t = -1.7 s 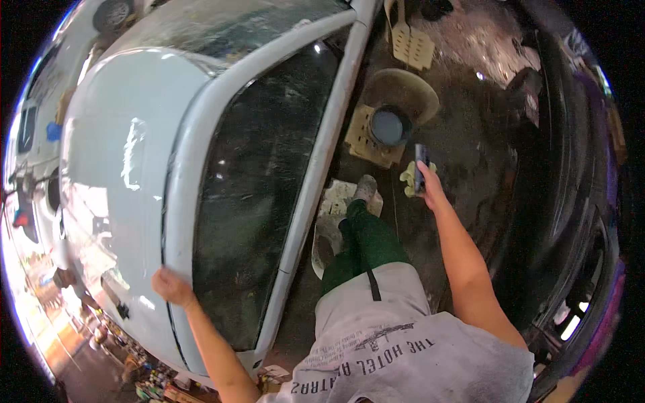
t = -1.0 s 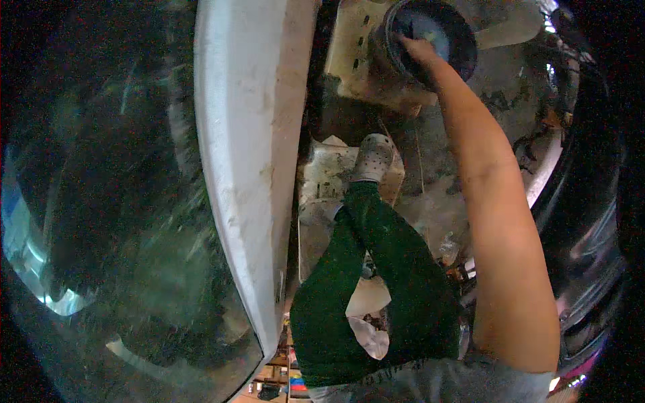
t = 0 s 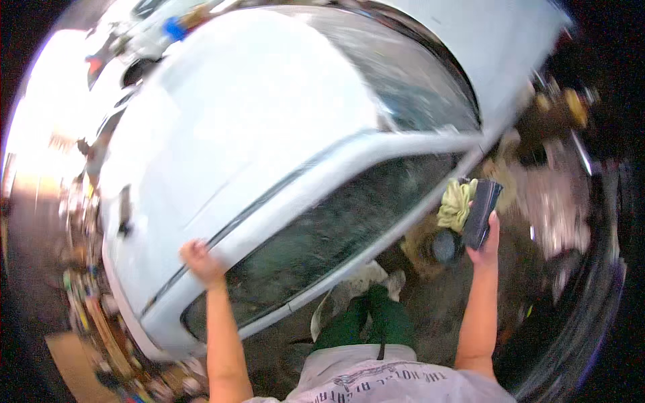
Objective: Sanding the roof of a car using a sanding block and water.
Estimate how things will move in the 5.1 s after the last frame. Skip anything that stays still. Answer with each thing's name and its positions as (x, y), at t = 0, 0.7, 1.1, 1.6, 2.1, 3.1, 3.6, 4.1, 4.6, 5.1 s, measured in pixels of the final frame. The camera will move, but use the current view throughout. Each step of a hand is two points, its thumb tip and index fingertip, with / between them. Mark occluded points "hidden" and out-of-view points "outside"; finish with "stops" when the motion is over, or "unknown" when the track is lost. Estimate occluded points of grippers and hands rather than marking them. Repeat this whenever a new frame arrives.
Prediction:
green cloth: (457, 205) (189, 144) (193, 156) (168, 163) (185, 127) stops
black sanding block: (482, 214) (172, 186) (161, 214) (163, 206) (156, 182) (158, 212) (153, 182) (144, 145) (142, 135) (139, 174)
left hand: (200, 246)/(198, 245) (169, 194)/(175, 192) (165, 201)/(156, 210) (172, 203)/(161, 200) (166, 178)/(161, 179) (164, 207)/(155, 201) (158, 176)/(152, 172) (152, 144)/(149, 144) (151, 136)/(148, 138) (147, 174)/(143, 175)
right hand: (493, 211)/(474, 200) (188, 194)/(192, 165) (188, 239)/(171, 216) (181, 181)/(174, 163) (189, 138)/(190, 125) (192, 135)/(191, 122) stops

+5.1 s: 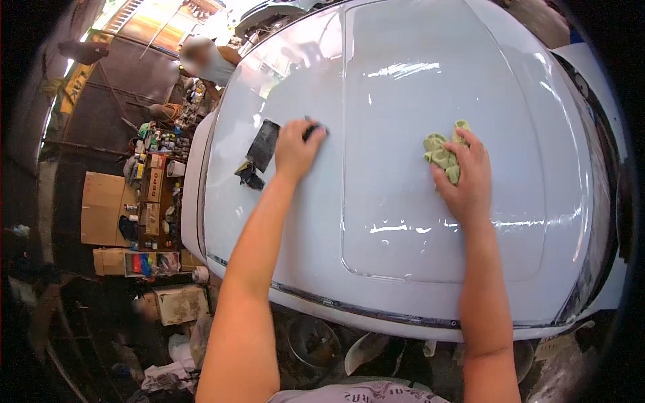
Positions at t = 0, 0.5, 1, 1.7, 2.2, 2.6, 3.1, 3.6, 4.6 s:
green cloth: (441, 153) (442, 153) (442, 155) (439, 152) (441, 154) (440, 153) (460, 157) (488, 173) (488, 173)
black sanding block: (312, 131) (299, 193) (261, 201) (268, 199) stops
folded black sandpaper: (249, 175) (249, 175) (249, 175) (249, 175) (249, 175) (248, 162) (413, 168) (417, 176) (430, 161)
left hand: (323, 138)/(314, 130) (310, 197)/(301, 186) (305, 190)/(291, 171) (352, 258)/(327, 224) (290, 180)/(276, 166) (246, 165)/(244, 166) (402, 173)/(381, 157) (405, 174)/(400, 152) (394, 169)/(387, 147)
right hand: (439, 167)/(449, 149) (439, 163)/(450, 146) (437, 159)/(448, 141) (436, 156)/(447, 139) (437, 156)/(448, 138) (434, 156)/(446, 137) (456, 142)/(476, 129) (428, 167)/(428, 148) (445, 157)/(450, 153)

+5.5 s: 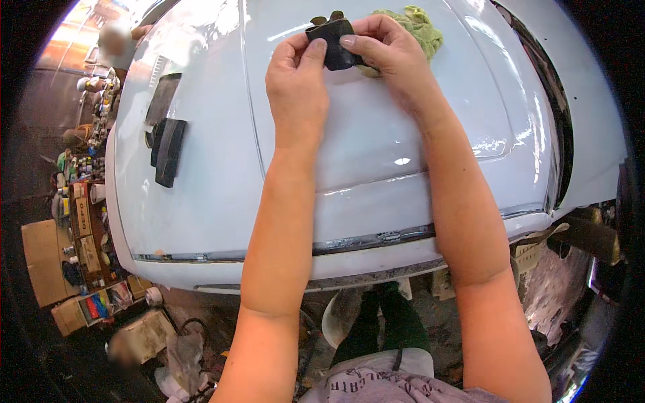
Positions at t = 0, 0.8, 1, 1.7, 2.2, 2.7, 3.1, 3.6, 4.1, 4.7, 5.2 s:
folded black sandpaper: (335, 44) (339, 47) (342, 52) (353, 44) (307, 49) (323, 57) (318, 59) (309, 54) (308, 59) (314, 50) (327, 63)
left hand: (319, 42)/(321, 39) (333, 49)/(326, 50) (333, 47)/(331, 48) (343, 46)/(334, 37) (307, 41)/(306, 42) (308, 42)/(313, 43) (311, 42)/(312, 43) (298, 38)/(294, 37) (300, 43)/(278, 28) (318, 38)/(313, 38) (332, 51)/(334, 59)
right hand: (345, 40)/(348, 32) (352, 33)/(349, 24) (349, 38)/(347, 33) (361, 27)/(361, 33) (340, 33)/(326, 30) (339, 44)/(338, 43) (332, 51)/(335, 39) (339, 41)/(337, 38) (324, 55)/(322, 41) (333, 44)/(331, 43) (347, 35)/(348, 45)

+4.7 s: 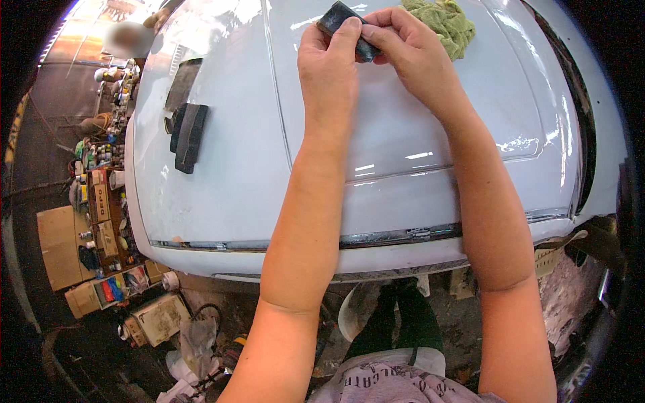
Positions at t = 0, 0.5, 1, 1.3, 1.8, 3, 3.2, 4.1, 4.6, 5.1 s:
folded black sandpaper: (349, 31) (362, 44) (367, 47) (306, 40) (261, 91) (255, 6) (256, 69) outside (246, 33) (245, 68)
left hand: (349, 22)/(344, 22) (364, 36)/(366, 44) (372, 32)/(366, 40) (308, 39)/(307, 46) (267, 88)/(259, 93) (257, 9)/(253, 13) (262, 61)/(255, 64) (256, 3)/(251, 5) (255, 29)/(249, 32) (255, 60)/(248, 61)
right hand: (365, 29)/(362, 28) (379, 20)/(379, 31) (380, 22)/(375, 28) (367, 27)/(366, 33) (363, 35)/(361, 30) (366, 49)/(362, 40) (365, 50)/(360, 41) (365, 58)/(359, 47) stops

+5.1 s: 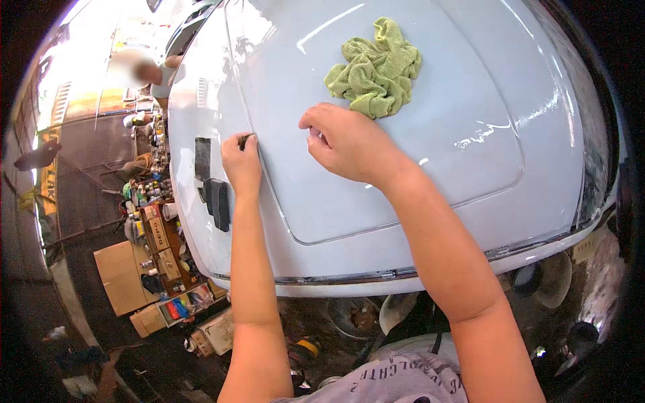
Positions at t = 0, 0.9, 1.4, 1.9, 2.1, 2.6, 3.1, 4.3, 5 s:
folded black sandpaper: (245, 141) (226, 58) (225, 61) (226, 75) (225, 71) (232, 98) (225, 52) (260, 193) (298, 140)
left hand: (250, 133)/(246, 132) (232, 60)/(229, 62) (231, 60)/(227, 63) (234, 72)/(230, 75) (231, 68)/(228, 71) (238, 93)/(236, 95) (231, 53)/(230, 55) (249, 181)/(247, 176) (256, 242)/(238, 232)
right hand: (316, 139)/(308, 130) (321, 144)/(312, 133) (320, 148)/(313, 137) (319, 144)/(311, 134) (320, 143)/(313, 133) (321, 145)/(313, 134) (324, 147)/(315, 135) (292, 180)/(282, 168) (289, 158)/(293, 150)

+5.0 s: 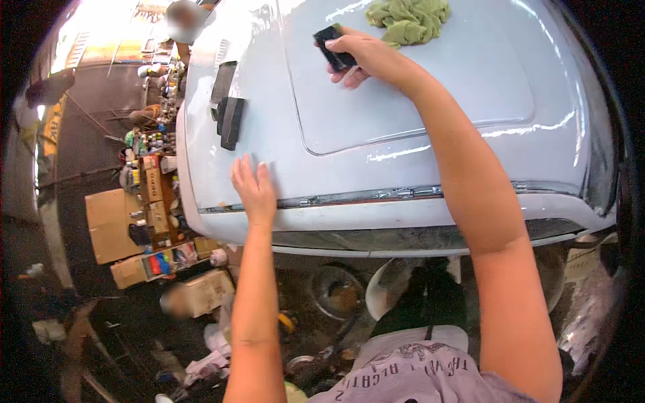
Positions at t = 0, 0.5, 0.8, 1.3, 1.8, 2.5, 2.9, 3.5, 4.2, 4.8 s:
folded black sandpaper: (335, 48) (369, 144) (373, 151) (353, 152) (388, 144) (337, 128) (326, 123) (335, 129) (320, 106) (424, 120)
right hand: (324, 59)/(327, 60) (368, 145)/(362, 139) (382, 147)/(369, 142) (358, 153)/(348, 152) (388, 145)/(377, 140) (336, 140)/(345, 128) (323, 134)/(333, 125) (329, 136)/(339, 126) (321, 109)/(322, 100) (414, 130)/(424, 111)

